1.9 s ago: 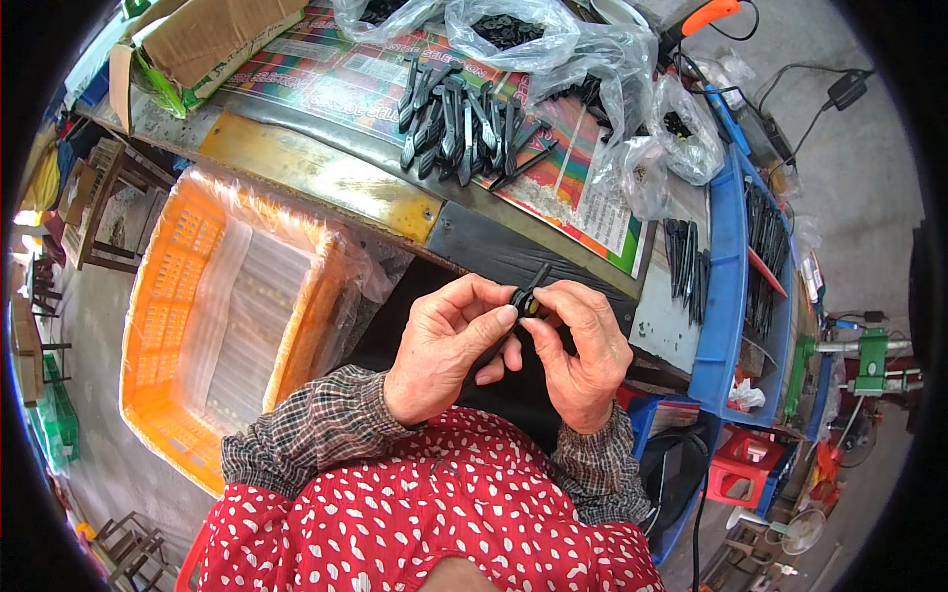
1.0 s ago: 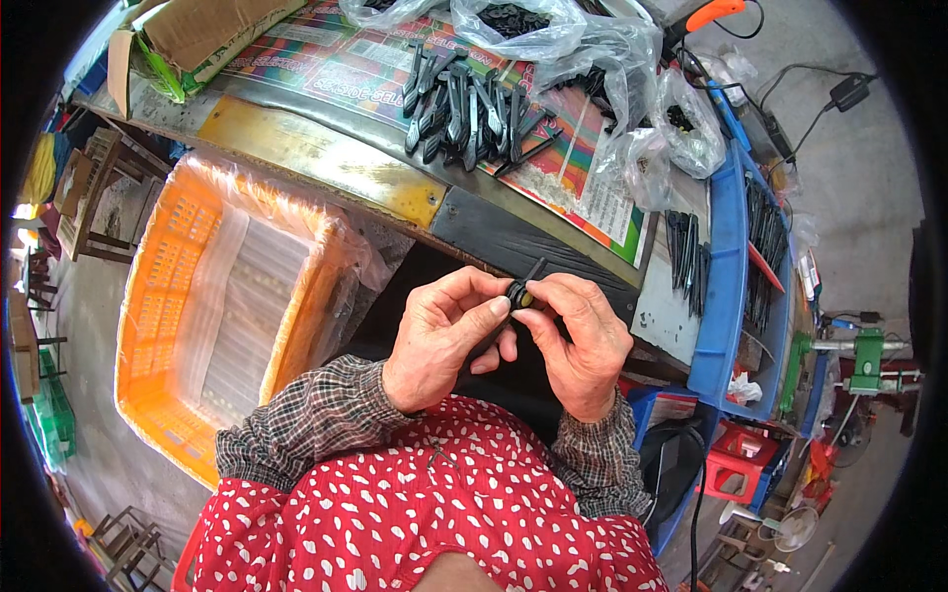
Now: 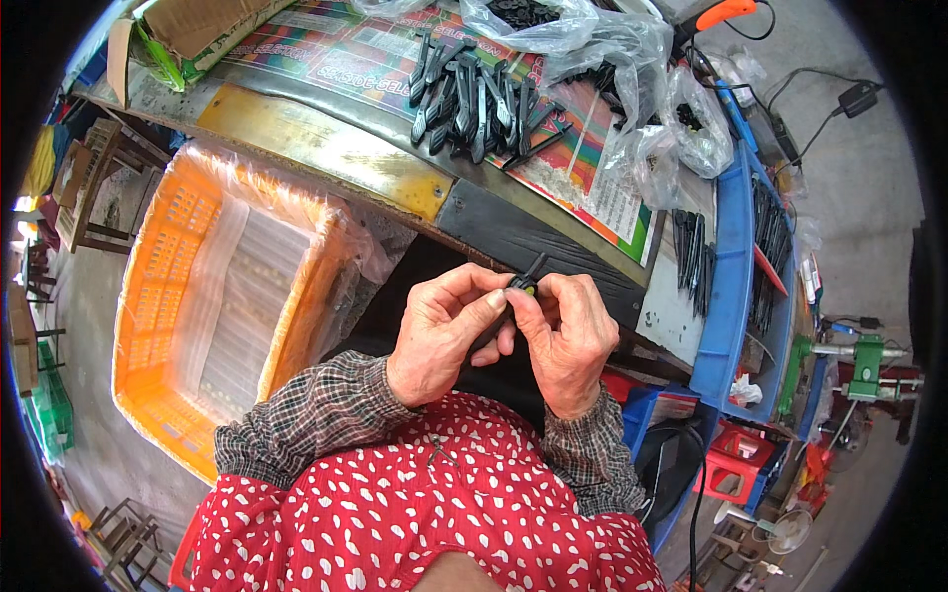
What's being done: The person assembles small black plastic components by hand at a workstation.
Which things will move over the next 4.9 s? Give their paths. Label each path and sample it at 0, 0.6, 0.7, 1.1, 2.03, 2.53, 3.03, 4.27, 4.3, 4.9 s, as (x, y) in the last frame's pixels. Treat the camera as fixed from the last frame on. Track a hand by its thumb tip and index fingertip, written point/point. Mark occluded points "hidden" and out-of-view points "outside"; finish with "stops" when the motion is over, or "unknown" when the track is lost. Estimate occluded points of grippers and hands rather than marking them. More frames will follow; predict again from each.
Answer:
right hand: (510, 296)/(544, 289) (511, 284)/(547, 284) (510, 285)/(553, 274) (508, 298)/(539, 278) (507, 285)/(542, 277) (535, 270)/(603, 224) (512, 309)/(561, 241) (516, 313)/(559, 286) (511, 313)/(552, 292) (497, 300)/(533, 285)

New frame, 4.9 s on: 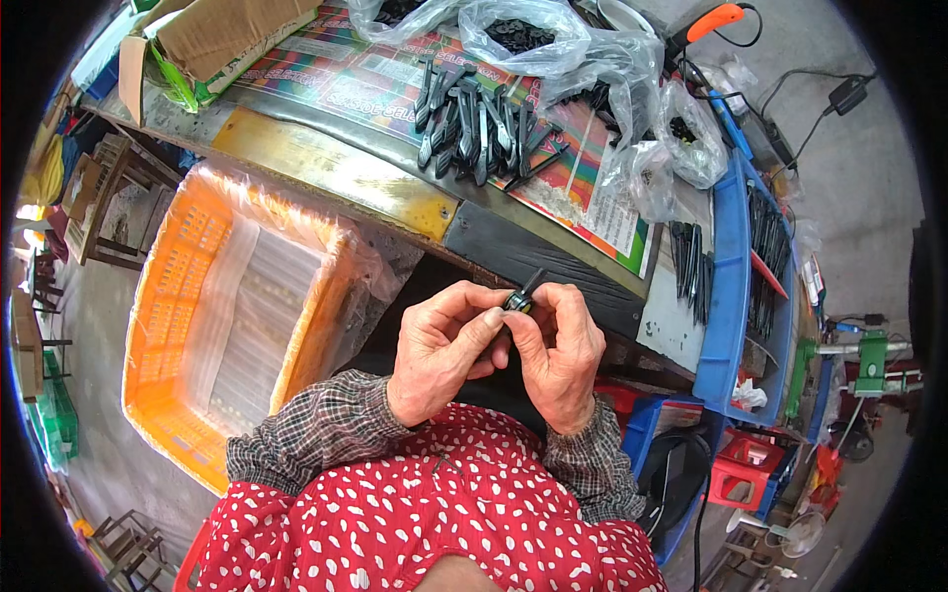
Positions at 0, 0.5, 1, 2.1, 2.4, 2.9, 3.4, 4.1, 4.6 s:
black plastic compass assembly with yellow cap: (518, 302) (515, 301) (515, 300) (490, 293) (468, 285) (444, 292) (397, 280) (313, 308) (311, 302)
left hand: (496, 314)/(509, 301) (495, 312)/(506, 300) (491, 316)/(504, 302) (469, 310)/(480, 304) (446, 303)/(455, 295) (425, 312)/(437, 303) (392, 299)/(393, 268) (301, 315)/(282, 271) (294, 327)/(288, 300)
right hand: (502, 313)/(535, 299) (500, 308)/(532, 296) (498, 307)/(528, 299) (494, 288)/(510, 293) (471, 284)/(488, 287) (445, 288)/(463, 290) (410, 295)/(435, 289) (358, 342)/(366, 343) (359, 324)/(362, 316)

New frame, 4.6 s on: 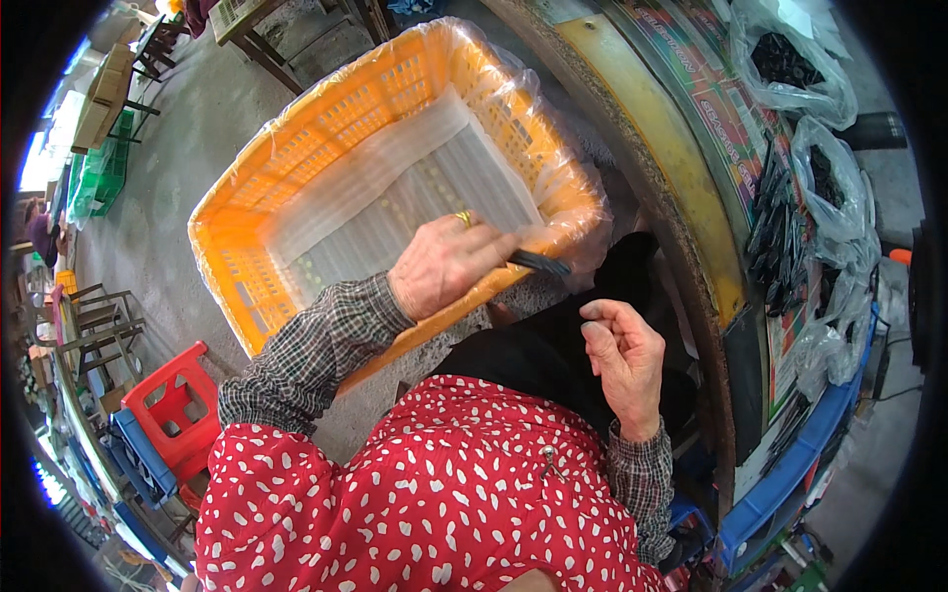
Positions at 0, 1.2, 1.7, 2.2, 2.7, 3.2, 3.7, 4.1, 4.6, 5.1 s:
black plastic compass assembly with yellow cap: (530, 260) (514, 230) (517, 228) (497, 245) hidden hidden hidden hidden hidden hidden
black plastic leg with rounded head: hidden hidden hidden hidden hidden hidden (755, 131) (791, 157) (794, 144) (811, 154)
left hand: (497, 273)/(513, 245) (506, 245)/(509, 224) (506, 241)/(511, 224) (517, 199)/(527, 185) (757, 168)/(754, 148) (746, 142)/(733, 120) (756, 136)/(747, 121) (784, 164)/(788, 158) (793, 157)/(789, 147) (802, 153)/(802, 140)
right hand: (583, 326)/(585, 317) (590, 332)/(594, 325) (590, 335)/(595, 327) (656, 386)/(669, 369) (697, 433)/(712, 419) (774, 442)/(779, 442) (782, 427)/(786, 433) (782, 432)/(784, 434) (788, 406)/(793, 411) (777, 389)/(784, 391)

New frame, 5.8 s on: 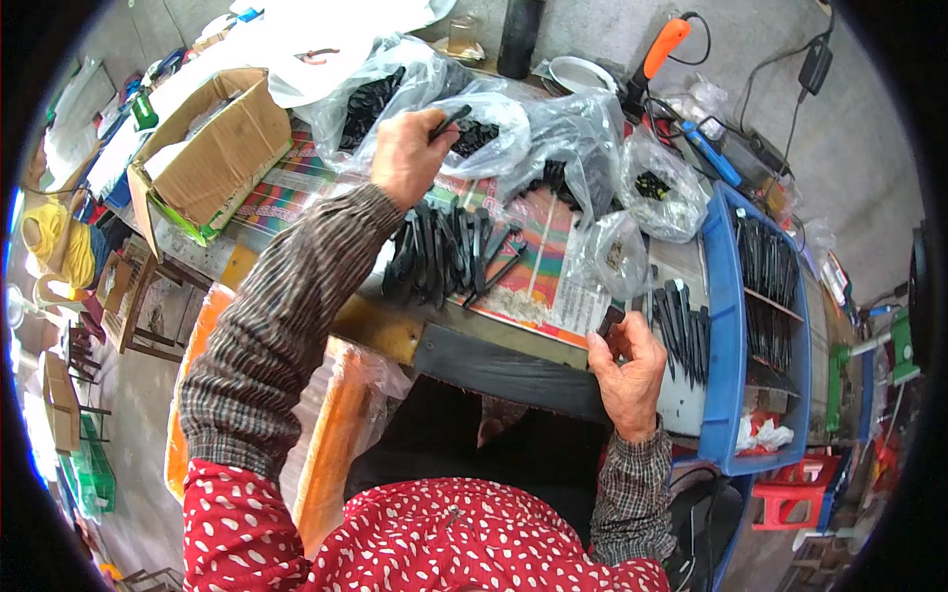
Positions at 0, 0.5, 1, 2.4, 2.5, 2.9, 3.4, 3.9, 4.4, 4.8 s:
black plastic leg with rounded head: (443, 127) (475, 318) (471, 372) (459, 375) (460, 375) (461, 376) (452, 390) (476, 418) stops
black plastic pointed leg: (609, 324) (579, 378) (519, 423) (493, 428) (492, 429) (492, 437) (494, 441) (488, 444) (482, 443) (479, 442)
small black plastic connector: hidden (494, 348) (506, 401) (474, 424) (474, 424) (472, 426) hidden hidden hidden hidden
left hand: (452, 135)/(444, 130) (487, 345)/(498, 329) (488, 396)/(489, 386) (479, 398)/(479, 391) (478, 397)/(478, 391) (476, 399)/(481, 392) (446, 406)/(456, 401) (466, 435)/(472, 424) stops
right hand: (590, 337)/(604, 331) (555, 386)/(570, 379) (499, 443)/(515, 408) (478, 442)/(491, 422) (478, 442)/(490, 421) (480, 443)/(486, 425) (482, 446)/(491, 410) (476, 449)/(491, 403) (472, 446)/(487, 400) (470, 444)/(484, 400)

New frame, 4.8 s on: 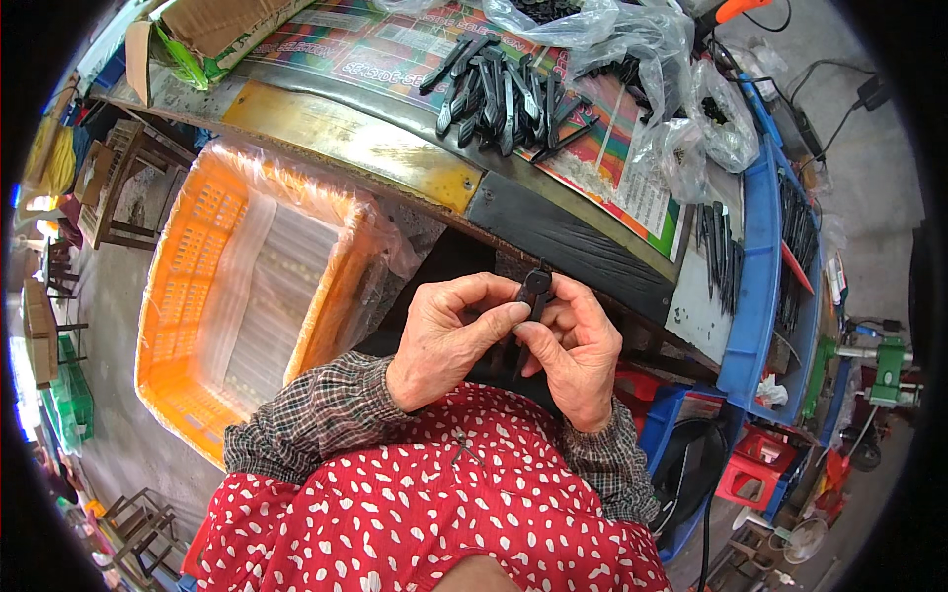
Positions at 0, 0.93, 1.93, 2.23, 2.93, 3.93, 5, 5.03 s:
black plastic leg with rounded head: (529, 293) (529, 298) (532, 310) (539, 294) (465, 224) (383, 167) (477, 260) (483, 263)
black plastic pointed leg: (529, 326) (512, 353) hidden hidden hidden hidden hidden hidden
left hand: (523, 311)/(526, 297) (523, 312)/(528, 309) (530, 326)/(529, 317) (535, 312)/(535, 306) (468, 235)/(477, 233) (376, 176)/(387, 177) (466, 272)/(476, 274) (472, 275)/(481, 277)
right hand: (519, 326)/(539, 275) (517, 328)/(538, 274) (540, 306)/(542, 303) (550, 292)/(549, 288) (515, 114)/(517, 115) outside (541, 220)/(540, 203) (545, 224)/(543, 209)

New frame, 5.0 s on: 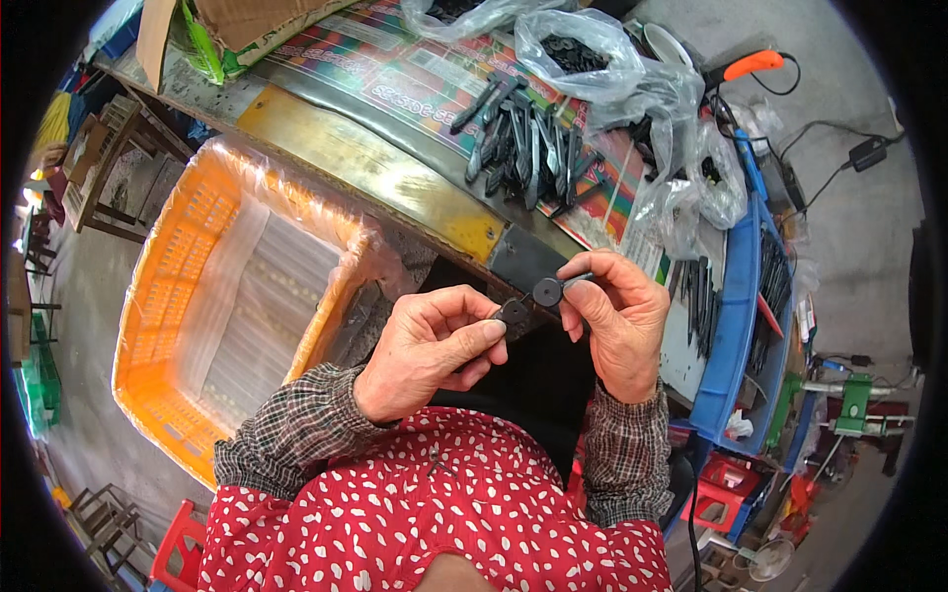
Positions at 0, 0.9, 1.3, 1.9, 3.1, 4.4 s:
black plastic leg with rounded head: (505, 315) (538, 363) (535, 367) (531, 372) (540, 390) (521, 382)
black plastic disc with stem: (551, 290) (562, 356) (559, 361) (553, 365) (555, 388) (536, 376)
left hand: (495, 327)/(501, 328) (531, 374)/(538, 372) (529, 378)/(536, 367) (523, 380)/(533, 367) (518, 400)/(536, 383) (523, 385)/(524, 391)
right hand: (567, 286)/(565, 271) (574, 347)/(568, 334) (572, 356)/(566, 341) (565, 362)/(558, 349) (569, 391)/(567, 377) unknown

